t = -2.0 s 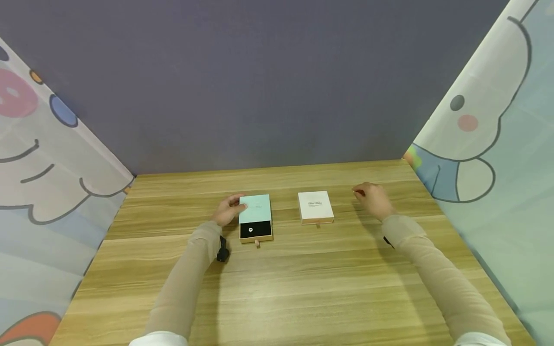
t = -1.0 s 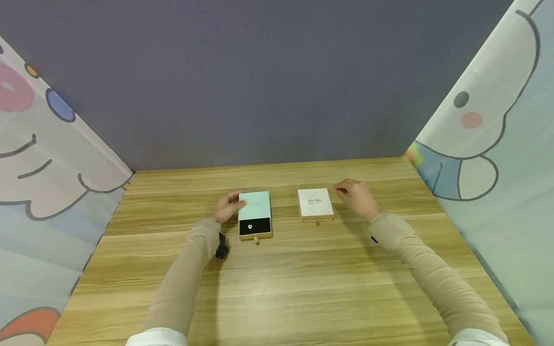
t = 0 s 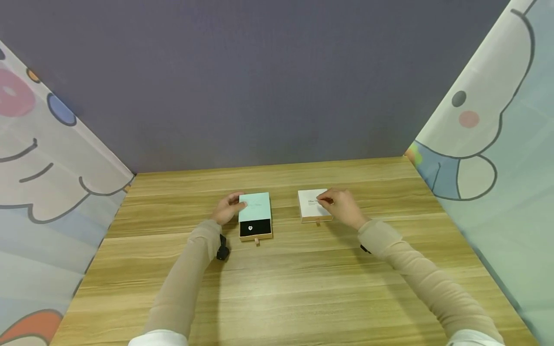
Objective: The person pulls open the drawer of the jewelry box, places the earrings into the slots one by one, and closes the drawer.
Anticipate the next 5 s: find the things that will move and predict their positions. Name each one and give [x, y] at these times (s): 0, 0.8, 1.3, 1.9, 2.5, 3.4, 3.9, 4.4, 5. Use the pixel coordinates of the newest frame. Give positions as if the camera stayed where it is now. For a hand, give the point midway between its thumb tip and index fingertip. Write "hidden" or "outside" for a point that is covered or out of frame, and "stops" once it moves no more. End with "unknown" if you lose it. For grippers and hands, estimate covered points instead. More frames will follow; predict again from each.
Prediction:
small silver stud earring: hidden hidden hidden [272, 216] [265, 223] [259, 227] [259, 228] [259, 228] hidden
right hand: [319, 203] [303, 213] [289, 216] [270, 219] [263, 227] [257, 230] stops

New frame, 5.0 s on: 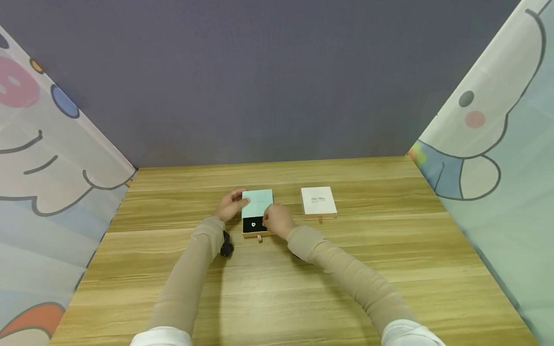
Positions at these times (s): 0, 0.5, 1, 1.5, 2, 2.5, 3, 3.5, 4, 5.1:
right hand: [263, 227] [260, 225] [256, 231] [257, 248] [254, 243] [253, 241] [252, 241] [251, 238] [251, 235] [252, 229]

